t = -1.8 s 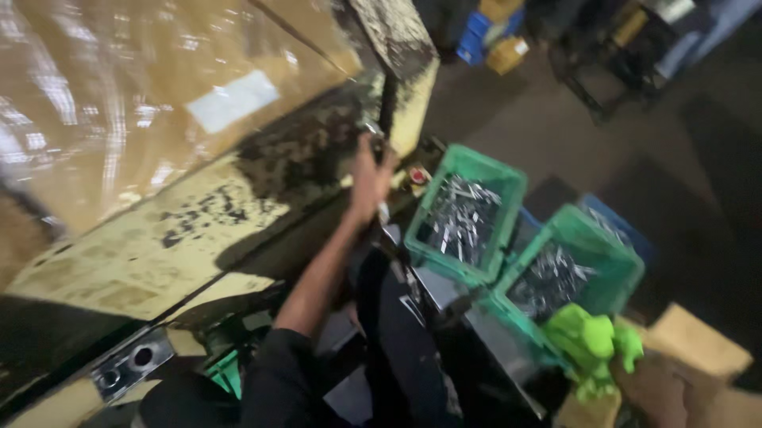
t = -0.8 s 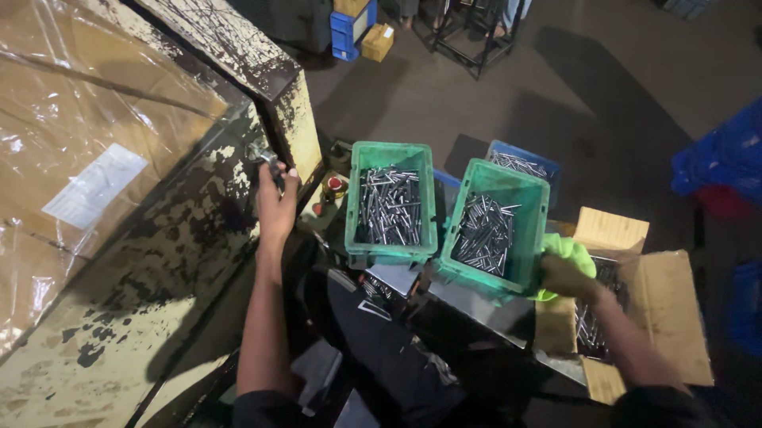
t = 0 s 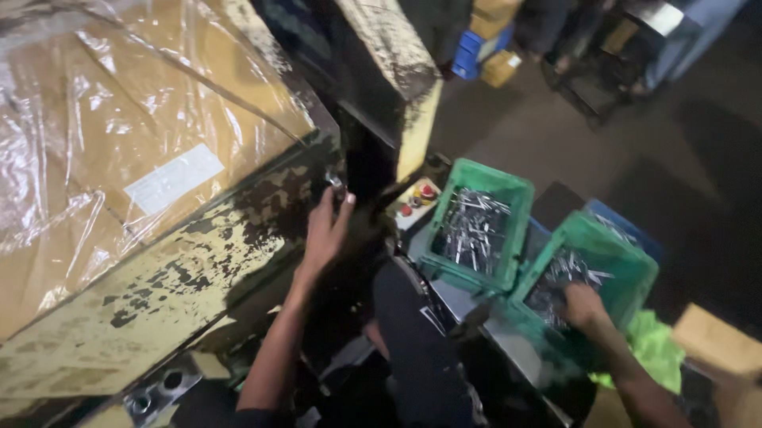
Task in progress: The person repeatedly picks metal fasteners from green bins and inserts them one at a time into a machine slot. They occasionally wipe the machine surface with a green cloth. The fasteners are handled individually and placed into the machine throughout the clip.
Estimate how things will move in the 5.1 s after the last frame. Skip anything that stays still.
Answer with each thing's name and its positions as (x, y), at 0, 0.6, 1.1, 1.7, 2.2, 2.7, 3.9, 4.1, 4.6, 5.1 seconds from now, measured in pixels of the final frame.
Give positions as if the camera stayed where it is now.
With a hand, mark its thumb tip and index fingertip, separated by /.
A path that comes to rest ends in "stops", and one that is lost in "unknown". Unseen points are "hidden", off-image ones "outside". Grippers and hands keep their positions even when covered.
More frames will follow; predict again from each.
sliding machine door covered in cardboard and plastic: (101, 155) outside (104, 271) (107, 282) (82, 275) (76, 280) outside stops
metal pin: hidden hidden hidden hidden (572, 300) (583, 262) (229, 204) (165, 169) (147, 154) (138, 156)
left hand: (349, 197)/(342, 190) (263, 261)/(251, 245) (196, 306)/(188, 286) (194, 313)/(176, 300) (240, 316)/(222, 306) (239, 317)/(224, 309) (167, 378)/(155, 366) (115, 427)/outside outside outside
right hand: (554, 301)/(547, 284) (562, 300)/(548, 287) (570, 309)/(571, 304) (558, 313)/(573, 308) (565, 311)/(571, 303) (583, 258)/(583, 254) (220, 204)/(221, 204) (163, 166)/(161, 169) (146, 153)/(148, 167) (140, 145)/(131, 151)

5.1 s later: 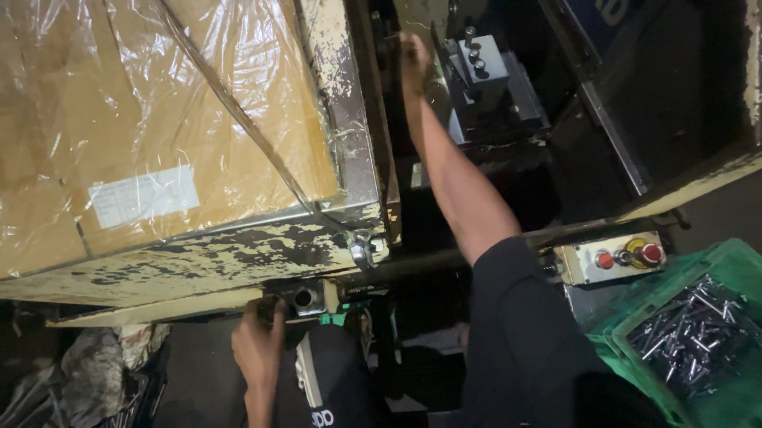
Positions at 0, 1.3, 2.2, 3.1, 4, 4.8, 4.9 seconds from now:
sliding machine door covered in cardboard and plastic: (113, 143) (113, 143) (113, 143) (113, 143) (310, 184) (418, 140) (448, 134)
metal pin: hidden hidden hidden hidden hidden (713, 354) (740, 396)
left hand: (277, 305)/(266, 304) (280, 292)/(266, 294) (276, 287)/(278, 289) (323, 292)/(304, 279) (458, 320)/(382, 253) (637, 344)/(591, 229) (657, 342)/(616, 225)
right hand: (405, 28)/(393, 30) (390, 75)/(380, 79) (398, 28)/(384, 17) (411, 61)/(399, 42) (645, 301)/(620, 277) (717, 359)/(690, 322) (742, 404)/(720, 360)

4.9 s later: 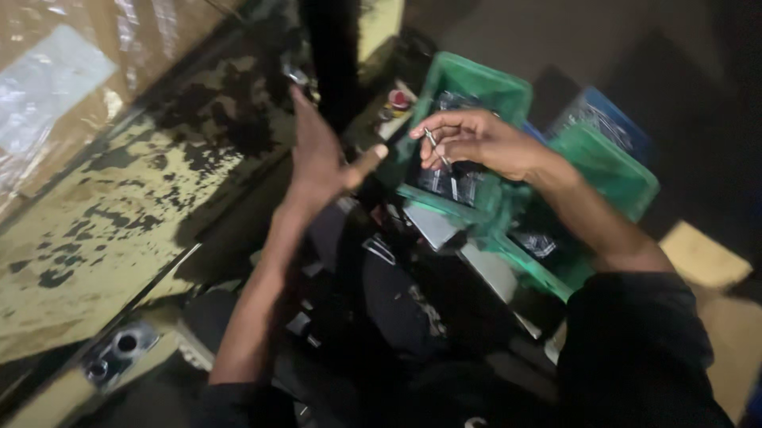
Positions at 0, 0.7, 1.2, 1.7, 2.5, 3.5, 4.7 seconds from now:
sliding machine door covered in cardboard and plastic: (48, 101) (33, 7) stops
metal pin: (437, 147) (693, 263) hidden hidden hidden hidden hidden
metal pin: hidden hidden hidden hidden (237, 220) (224, 229) (210, 225)
left hand: (383, 153)/(295, 88) (352, 179)/(329, 129) (289, 220)/(279, 201) (285, 227)/(277, 209) (224, 227)/(218, 229) (215, 245)/(212, 242) (202, 244)/(206, 240)
right hand: (439, 151)/(415, 133) (684, 274)/(686, 254) (562, 173)/(557, 150) (580, 156)/(583, 157) (242, 231)/(237, 218) (238, 225)/(228, 222) (220, 213)/(211, 210)

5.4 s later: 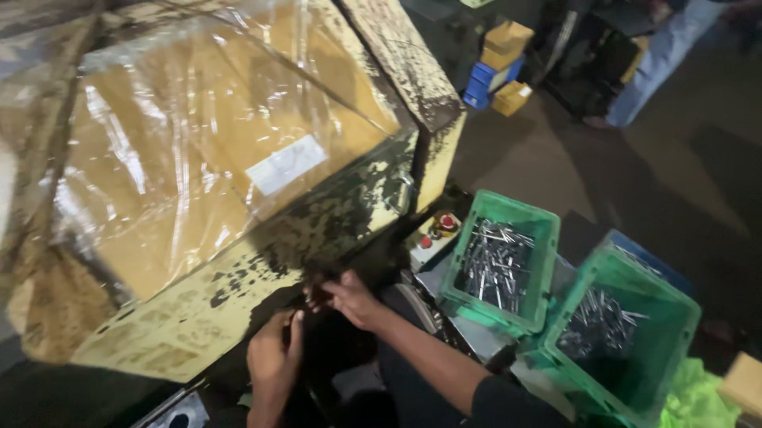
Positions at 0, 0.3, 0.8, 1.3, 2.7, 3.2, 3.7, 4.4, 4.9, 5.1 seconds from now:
sliding machine door covered in cardboard and plastic: (220, 149) (220, 149) (220, 149) (202, 169) (204, 165) (194, 173) (128, 208) outside outside outside
metal pin: (307, 295) hidden hidden hidden hidden hidden (389, 319) (375, 243) (269, 189) (238, 176)
left hand: (298, 316)/(294, 314) (314, 305)/(310, 303) (422, 215)/(396, 194) (415, 216)/(403, 207) (416, 217)/(403, 202) (410, 226)/(399, 207) (382, 251)/(365, 226) (318, 301)/(305, 279) (242, 345)/(234, 341) (217, 382)/(199, 376)
right hand: (322, 282)/(314, 279) (333, 276)/(327, 272) (319, 278)/(318, 281) (326, 279)/(323, 276) (335, 281)/(341, 288) (374, 314)/(376, 303) (388, 305)/(386, 321) (394, 234)/(371, 238) (276, 193)/(263, 197) (234, 169)/(226, 167)

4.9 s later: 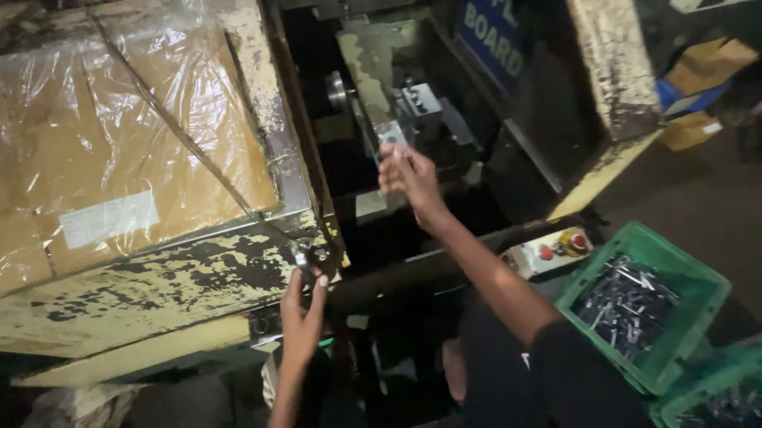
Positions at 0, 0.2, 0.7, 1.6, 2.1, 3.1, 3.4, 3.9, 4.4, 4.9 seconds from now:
sliding machine door covered in cardboard and plastic: (83, 172) (60, 176) (60, 176) (60, 176) (60, 176) (60, 176) (60, 176) (189, 181) (273, 187) (299, 135)
metal pin: hidden hidden hidden hidden hidden hidden (323, 107) (429, 199) hidden hidden
metal pin: (394, 150) (370, 128) (331, 100) hidden hidden hidden hidden hidden hidden hidden
left hand: (325, 281)/(320, 274) (297, 303)/(286, 291) (259, 317)/(235, 326) (253, 327)/(240, 340) (255, 337)/(240, 344) (250, 349)/(232, 348) (248, 333)/(231, 349) (317, 271)/(265, 266) (395, 263)/(340, 243) (495, 247)/(443, 206)
right hand: (398, 156)/(386, 156) (369, 121)/(363, 117) (337, 95)/(331, 96) (333, 85)/(330, 97) (314, 99)/(328, 100) (313, 103)/(326, 104) (307, 103)/(332, 99) (418, 199)/(412, 192) (525, 240)/(517, 240) (531, 261)/(516, 247)

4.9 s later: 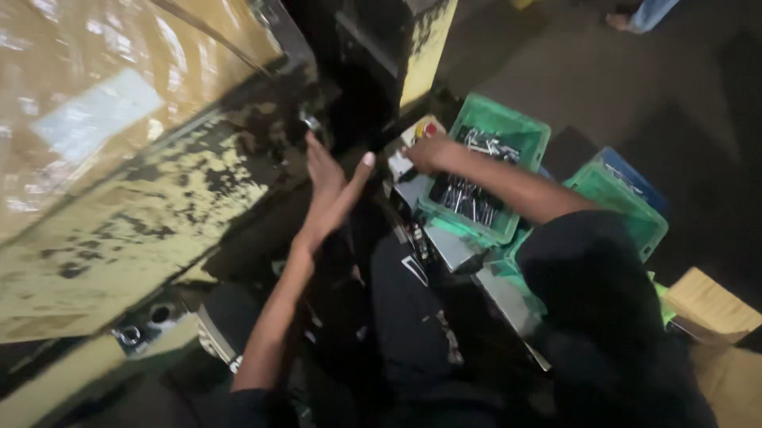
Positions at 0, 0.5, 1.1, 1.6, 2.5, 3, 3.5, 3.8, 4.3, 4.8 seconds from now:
sliding machine door covered in cardboard and plastic: (65, 101) (106, 62) (72, 124) stops
metal pin: hidden hidden (441, 223) (395, 231) (490, 221) hidden hidden hidden hidden hidden
left hand: (371, 162)/(309, 137) (417, 141)/(353, 111) (392, 216)/(402, 188) (342, 410)/(387, 392) (346, 305)/(388, 292) (288, 279)/(292, 264) (287, 282)/(289, 263) (283, 281)/(284, 264) (275, 284)/(279, 264) (275, 288)/(271, 259)
right hand: (421, 164)/(405, 156) (424, 170)/(419, 165) (433, 232)/(425, 222) (396, 242)/(389, 233) (491, 232)/(475, 217) (679, 351)/(693, 343) (679, 379)/(695, 371) (710, 355)/(725, 352) (621, 288)/(632, 275) (473, 265)/(476, 249)

